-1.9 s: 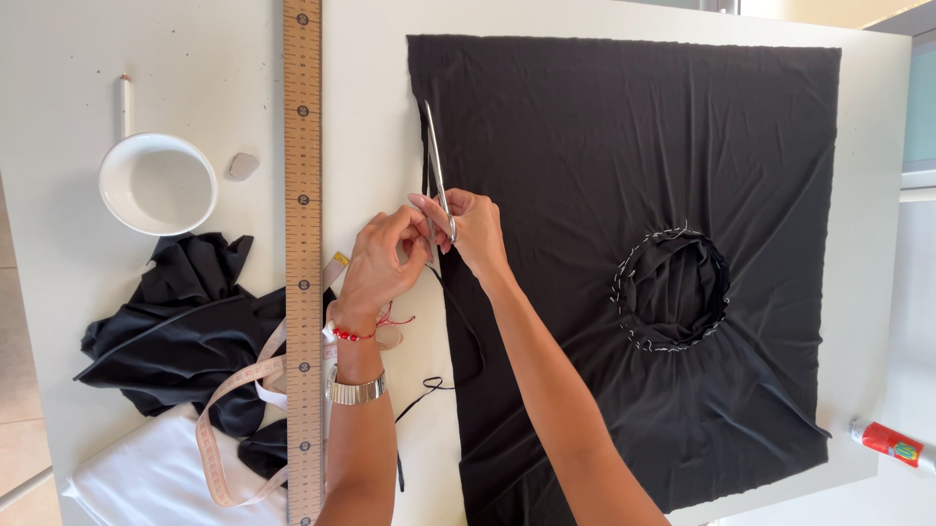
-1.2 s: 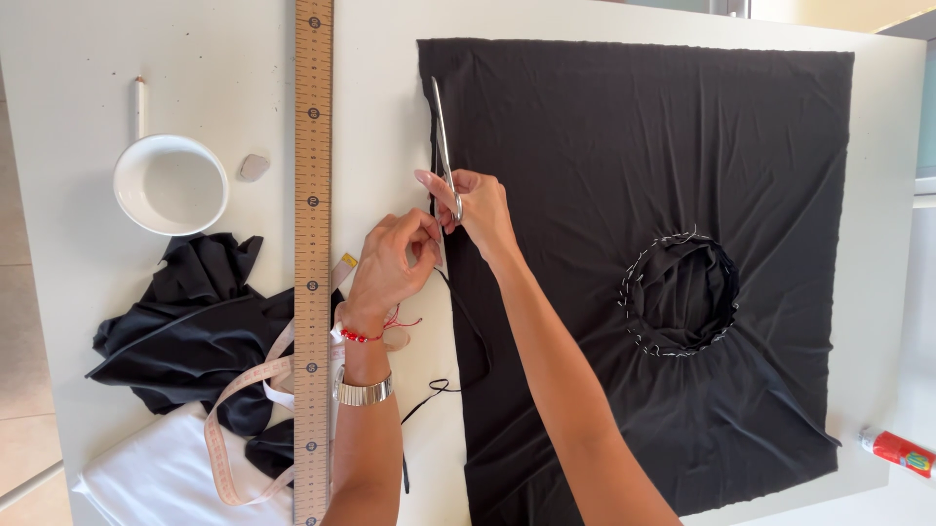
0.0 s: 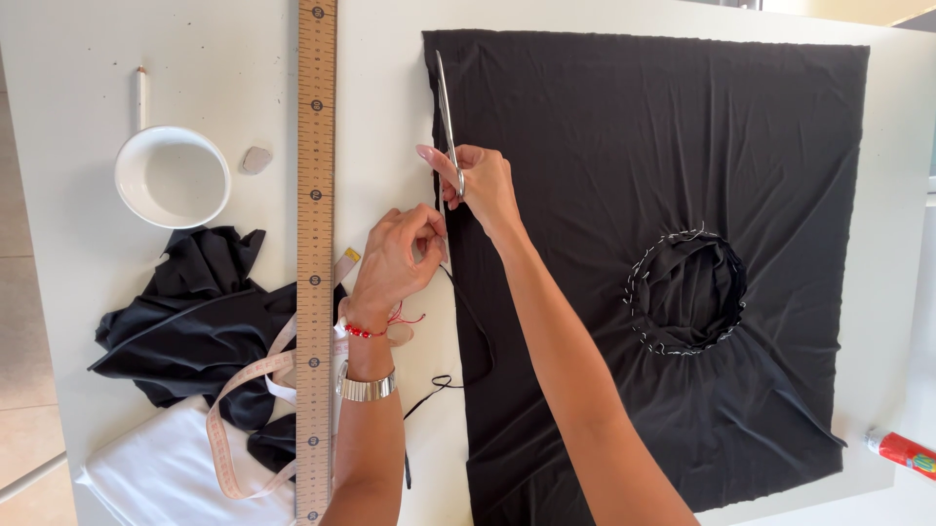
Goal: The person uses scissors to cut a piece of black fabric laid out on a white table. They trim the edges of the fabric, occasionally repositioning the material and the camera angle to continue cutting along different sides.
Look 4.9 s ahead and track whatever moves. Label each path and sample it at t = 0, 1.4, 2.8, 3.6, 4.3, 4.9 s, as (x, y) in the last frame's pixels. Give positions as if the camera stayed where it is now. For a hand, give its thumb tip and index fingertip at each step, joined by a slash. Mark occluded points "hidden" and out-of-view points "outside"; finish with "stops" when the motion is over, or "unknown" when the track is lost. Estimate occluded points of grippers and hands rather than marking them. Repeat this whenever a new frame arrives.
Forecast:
metal scissors: (450, 134) (450, 125) (451, 111) (629, 446) (748, 503) (834, 484)
thin black fabric strip: (478, 323) (477, 324) (477, 323) (415, 331) (410, 303) (410, 303)
left hand: (437, 245)/(443, 237) (439, 246)/(442, 241) (437, 244)/(440, 240) (350, 285)/(330, 256) (513, 434)/(526, 404) outside/(593, 492)
right hand: (421, 152)/(437, 177) (423, 142)/(439, 166) (423, 127)/(440, 148) (601, 461)/(594, 479) (709, 504)/(762, 500) (810, 488)/(851, 480)

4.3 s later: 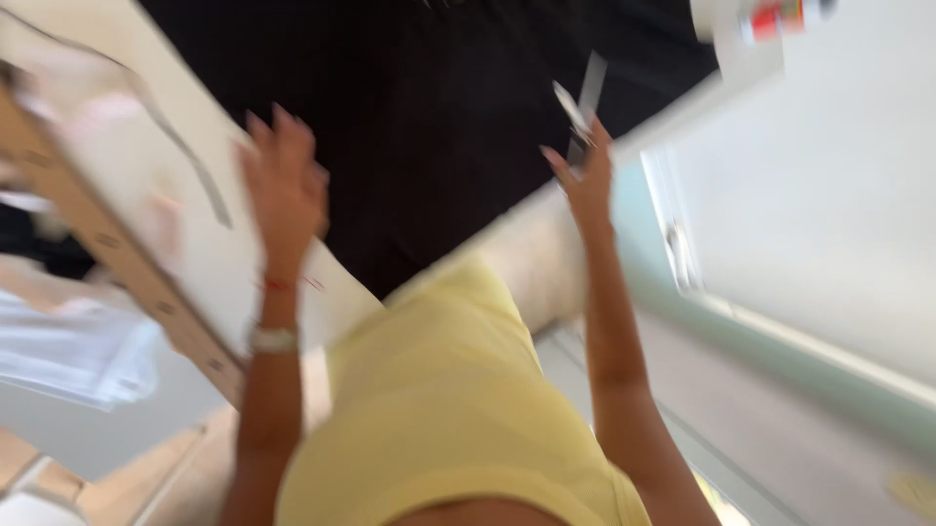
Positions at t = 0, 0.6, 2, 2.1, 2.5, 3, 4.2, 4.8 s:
metal scissors: (584, 129) (686, 85) outside outside outside outside outside outside
large black fabric piece: (431, 95) (431, 95) outside outside outside outside outside outside
left hand: (326, 167)/(304, 121) (450, 200)/(412, 178) (495, 72)/(459, 28) (490, 66)/(454, 24) (475, 13)/outside outside outside outside
right hand: (549, 150)/(597, 121) (667, 104)/(699, 70) outside outside outside outside outside outside

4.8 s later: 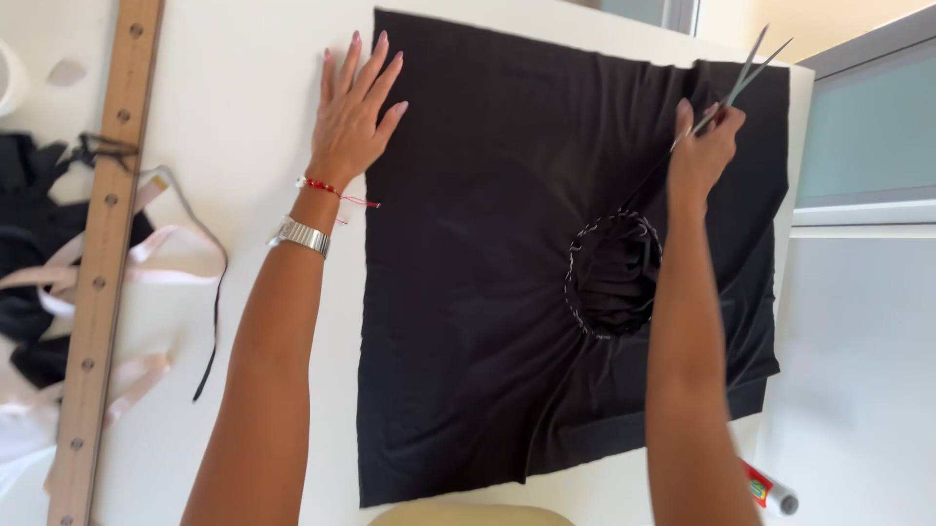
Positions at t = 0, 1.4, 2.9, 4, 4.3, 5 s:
metal scissors: (728, 101) outside outside stops
large black fabric piece: (567, 263) (547, 391) (517, 437) (512, 455) (505, 471) (507, 465)
left hand: (405, 101)/(401, 53) (376, 496)/(356, 497) (342, 501)/(349, 493) outside outside outside/(341, 525)
right hand: (688, 104)/(708, 113) outside outside outside outside outside

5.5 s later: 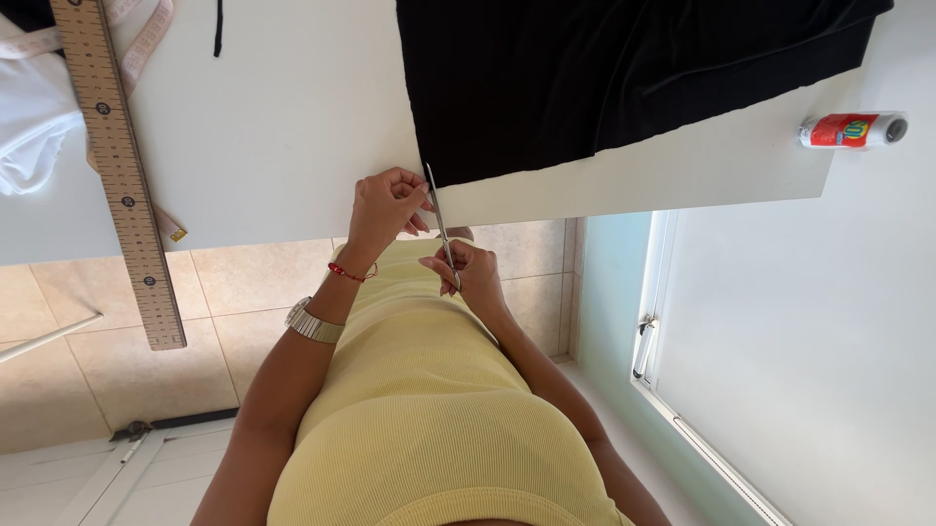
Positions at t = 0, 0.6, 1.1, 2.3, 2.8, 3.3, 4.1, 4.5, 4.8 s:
metal scissors: (442, 229) (447, 232) (447, 226) (440, 209) (440, 210) (440, 209) (435, 176) stops
large black fabric piece: (607, 73) (613, 51) (608, 46) (603, 33) stops
right hand: (425, 263)/(437, 265) (429, 267)/(440, 270) (432, 263)/(443, 266) (421, 243)/(433, 244) (422, 244)/(435, 247) (422, 245)/(436, 246) (417, 216)/(427, 215) stops

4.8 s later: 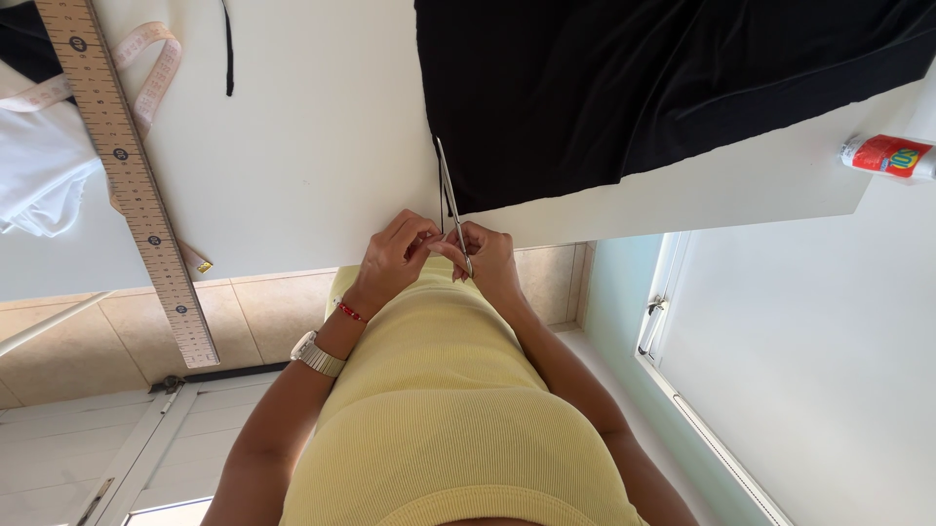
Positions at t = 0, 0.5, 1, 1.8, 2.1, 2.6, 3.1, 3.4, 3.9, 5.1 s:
metal scissors: (455, 207) (456, 204) (450, 180) (452, 184) (452, 172) (482, 222) (502, 226) (466, 218) (446, 186) (446, 176)
left hand: (438, 236)/(437, 234) (435, 237)/(436, 235) (431, 239)/(431, 237) (430, 240)/(432, 239) (430, 240)/(433, 239) (403, 220)/(402, 220) (425, 148)/(408, 145) (410, 144)/(401, 146) (416, 160)/(419, 157) (426, 120)/(420, 114)
right hand: (436, 248)/(447, 249) (434, 246)/(447, 244) (432, 219)/(443, 221) (431, 219)/(444, 225) (429, 210)/(441, 215) (465, 266)/(471, 250) (470, 276)/(478, 236) (447, 262)/(447, 234) (429, 223)/(434, 218) (431, 214)/(435, 210)

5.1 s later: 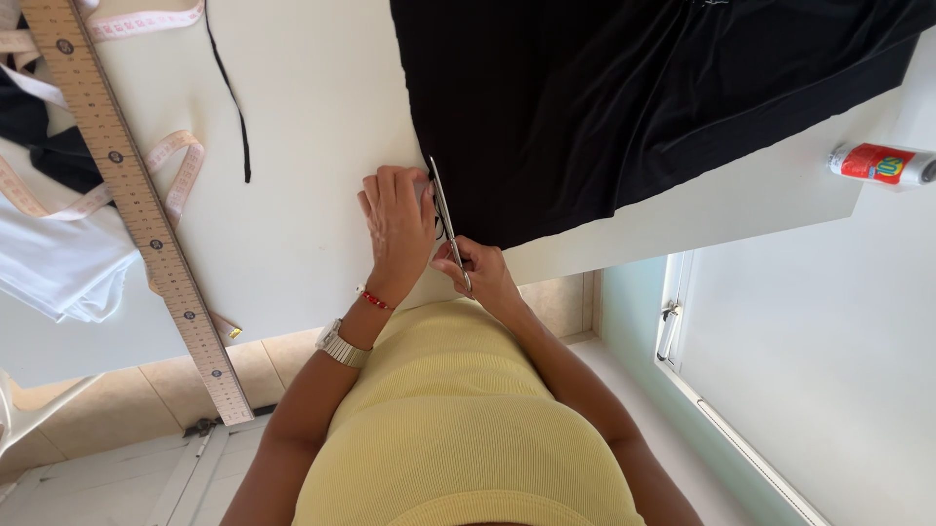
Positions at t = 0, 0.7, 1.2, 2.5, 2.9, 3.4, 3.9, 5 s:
metal scissors: (449, 228) (445, 215) (445, 216) (443, 187) (444, 188) (443, 176) (439, 159) (435, 134)
right hand: (438, 265)/(442, 260) (432, 255)/(438, 251) (429, 252)/(439, 255) (430, 229)/(438, 233) (428, 226)/(440, 233) (428, 216)/(440, 225) (426, 199)/(439, 206) (418, 176)/(431, 193)

